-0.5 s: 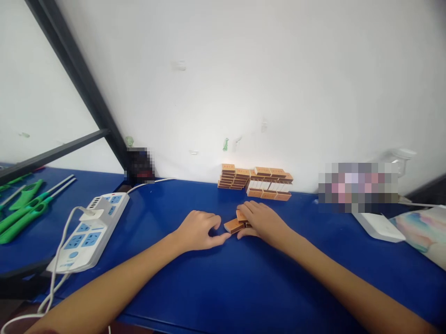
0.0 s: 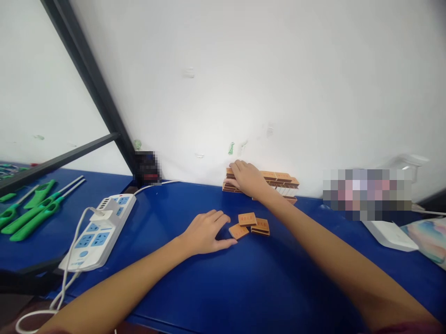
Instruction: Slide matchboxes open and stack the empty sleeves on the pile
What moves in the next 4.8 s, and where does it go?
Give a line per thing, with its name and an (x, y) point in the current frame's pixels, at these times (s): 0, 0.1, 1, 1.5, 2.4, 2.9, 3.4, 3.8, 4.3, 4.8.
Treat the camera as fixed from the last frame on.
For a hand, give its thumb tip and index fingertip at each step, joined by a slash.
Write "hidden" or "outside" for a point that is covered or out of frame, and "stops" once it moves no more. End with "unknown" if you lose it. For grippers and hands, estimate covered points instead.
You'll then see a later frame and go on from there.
orange matchbox sleeve: hidden hidden hidden hidden hidden hidden hidden hidden (258, 241) (256, 253)
left hand: (237, 243)/(229, 224) (236, 244)/(229, 226) (236, 236)/(230, 224) (237, 232)/(231, 219) (256, 237)/(241, 215) (248, 241)/(237, 220) (239, 235)/(235, 213) (259, 253)/(267, 216) (258, 248)/(260, 229) (255, 262)/(252, 242)
right hand: (225, 179)/(232, 168) (224, 180)/(233, 170) (223, 183)/(232, 175) (237, 191)/(243, 176) (253, 210)/(257, 200) (265, 204)/(267, 196) (285, 218)/(288, 211) (268, 221)/(272, 215) (281, 217)/(280, 215) (268, 212)/(266, 211)

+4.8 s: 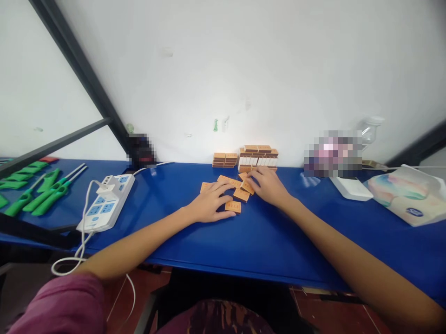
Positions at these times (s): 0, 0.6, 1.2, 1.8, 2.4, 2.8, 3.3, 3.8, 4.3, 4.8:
orange matchbox sleeve: (233, 207) (230, 200) (228, 186) (237, 179) (276, 167) (277, 166) (270, 166) stops
white tray of matches: hidden hidden hidden (227, 196) (230, 210) (230, 211) stops
orange matchbox sleeve: hidden (270, 184) (270, 184) (270, 184) (270, 184) (270, 184) (271, 184) (262, 181) (232, 193) (230, 192)
left hand: (235, 216)/(234, 203) (233, 217)/(235, 201) (230, 203)/(228, 189) (231, 204)/(229, 190) (235, 218)/(234, 204) (234, 218)/(235, 205) (234, 222)/(234, 207) (234, 216)/(235, 204) (232, 206)/(231, 193) (231, 206)/(230, 193)
right hand: (248, 179)/(247, 180) (238, 204)/(236, 196) (239, 194)/(238, 195) (246, 185)/(250, 196) (282, 169)/(286, 173) (278, 169)/(283, 170) (271, 179)/(279, 182) (263, 187)/(267, 183) (237, 204)/(232, 194) (237, 197)/(235, 188)

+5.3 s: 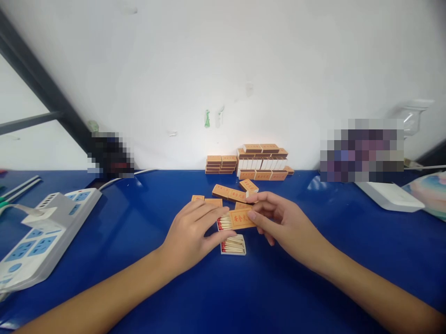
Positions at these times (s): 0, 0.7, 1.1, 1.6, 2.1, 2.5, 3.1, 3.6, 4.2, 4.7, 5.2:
white tray of matches: (233, 245) (233, 245) (233, 245) (233, 245) (233, 245) (234, 242) (247, 217) (232, 217) (228, 220) (232, 224) (236, 231)
orange matchbox sleeve: (242, 218) (307, 163) (295, 165) (290, 164) stops
white tray of matches: (224, 223) (227, 221) (228, 223) (227, 221) (218, 212) (220, 215) (232, 239) (233, 240) (233, 240) (234, 245) (235, 252)
left hand: (234, 234)/(231, 211) (233, 232)/(227, 214) (234, 235)/(230, 216) (232, 232)/(228, 215) (223, 216)/(221, 203) (225, 221)/(224, 208) (235, 240)/(230, 210) (233, 228)/(228, 213) (225, 227)/(226, 214) (235, 240)/(238, 218) (230, 227)/(230, 202)
right hand: (246, 212)/(246, 204) (314, 161)/(311, 158) (289, 172)/(289, 164) (289, 173)/(287, 160) (245, 250)/(239, 230) (247, 251)/(241, 241) (255, 224)/(247, 213) (245, 228)/(242, 210) (258, 203)/(253, 196) (255, 204)/(250, 192) (252, 212)/(244, 196)

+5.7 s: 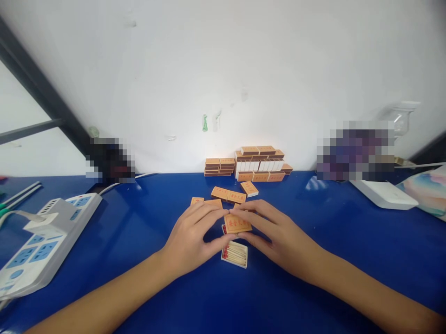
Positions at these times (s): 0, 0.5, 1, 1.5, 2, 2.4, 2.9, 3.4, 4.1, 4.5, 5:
orange matchbox sleeve: (238, 223) (232, 216) (230, 217) (234, 218) (240, 219) (246, 209) (297, 159) (289, 164) stops
white tray of matches: hidden hidden hidden (221, 223) (223, 226) (228, 217) (226, 212) (224, 217) (212, 228) (207, 229) (205, 232)
orange matchbox sleeve: (242, 211) (242, 211) (242, 211) (242, 211) (242, 211) (242, 211) (242, 211) (242, 211) (242, 211) (242, 212) (231, 225)
left hand: (233, 235)/(233, 213) (230, 228)/(225, 211) (230, 229)/(227, 210) (233, 236)/(230, 210) (234, 235)/(230, 213) (230, 228)/(228, 210) (225, 221)/(225, 205) (224, 223)/(224, 207) (206, 233)/(203, 226) (218, 230)/(212, 216) (230, 237)/(227, 216)
right hand: (244, 230)/(229, 213) (243, 219)/(246, 217) (242, 221)/(240, 216) (239, 220)/(247, 228) (240, 221)/(249, 231) (252, 205)/(260, 218) (303, 158)/(309, 165) (291, 164)/(295, 166) (284, 175)/(289, 178) (251, 219)/(252, 212) (244, 233)/(239, 217)

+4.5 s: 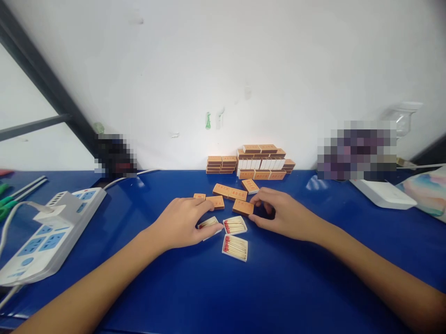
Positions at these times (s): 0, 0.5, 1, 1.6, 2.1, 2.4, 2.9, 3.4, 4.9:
white tray of matches: (235, 225) (235, 225) (235, 225) (235, 225) (235, 225) (235, 225) (234, 215) stops
white tray of matches: (235, 248) (235, 248) (235, 248) (235, 248) (235, 248) (235, 248) (235, 230) (239, 229) (235, 228)
orange matchbox sleeve: (243, 207) (234, 217) (227, 215) (262, 186) (291, 158) stops
white tray of matches: hidden hidden (214, 221) (222, 211) (239, 262) (237, 270) (236, 247) (240, 250) (242, 249)
orange matchbox sleeve: (250, 186) (250, 186) (250, 186) (250, 186) (250, 186) (250, 186) (248, 186) (249, 183) (232, 210)
left hand: (220, 225)/(214, 212) (231, 232)/(228, 211) (232, 226)/(226, 208) (228, 219)/(225, 198) (248, 284)/(243, 253) (244, 293)/(234, 263) (244, 262)/(236, 241) (251, 265)/(249, 235) (231, 225)/(228, 204)
right hand: (252, 215)/(252, 208) (245, 228)/(240, 212) (238, 223)/(235, 218) (269, 183)/(274, 193) (294, 159)/(297, 163) (298, 159)/(297, 163) (251, 192)/(253, 183) (245, 186)/(254, 184) (238, 208)/(244, 220)

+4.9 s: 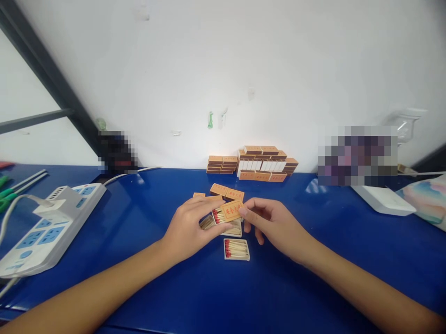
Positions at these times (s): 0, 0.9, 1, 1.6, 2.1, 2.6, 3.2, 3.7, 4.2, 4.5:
white tray of matches: (236, 250) (236, 250) (236, 250) (241, 247) (236, 226) stops
orange matchbox sleeve: (232, 211) (305, 168) (300, 170) stops
white tray of matches: (218, 216) (237, 271) (237, 273) (237, 267) (234, 242) stops
orange matchbox sleeve: (199, 196) (199, 196) (199, 196) (199, 196) (195, 200) (193, 204) (220, 228) (232, 214) (236, 215) (260, 186)
white tray of matches: hidden hidden hidden hidden hidden hidden hidden hidden (218, 220) (219, 202)
left hand: (229, 226)/(228, 204) (238, 282)/(247, 264) (239, 284)/(247, 265) (240, 279)/(245, 260) (218, 211)/(219, 202) (207, 207)/(196, 200) (233, 227)/(227, 221) (232, 227)/(230, 207) (231, 228)/(231, 205) (222, 212)/(219, 195)
right hand: (238, 209)/(243, 221) (312, 166)/(316, 168) (306, 169)/(308, 173) (300, 170)/(306, 174) (270, 180)/(272, 185) (269, 187)/(273, 194) (228, 245)/(223, 221) (242, 219)/(238, 200) (239, 214)/(238, 222) (263, 182)/(264, 190)

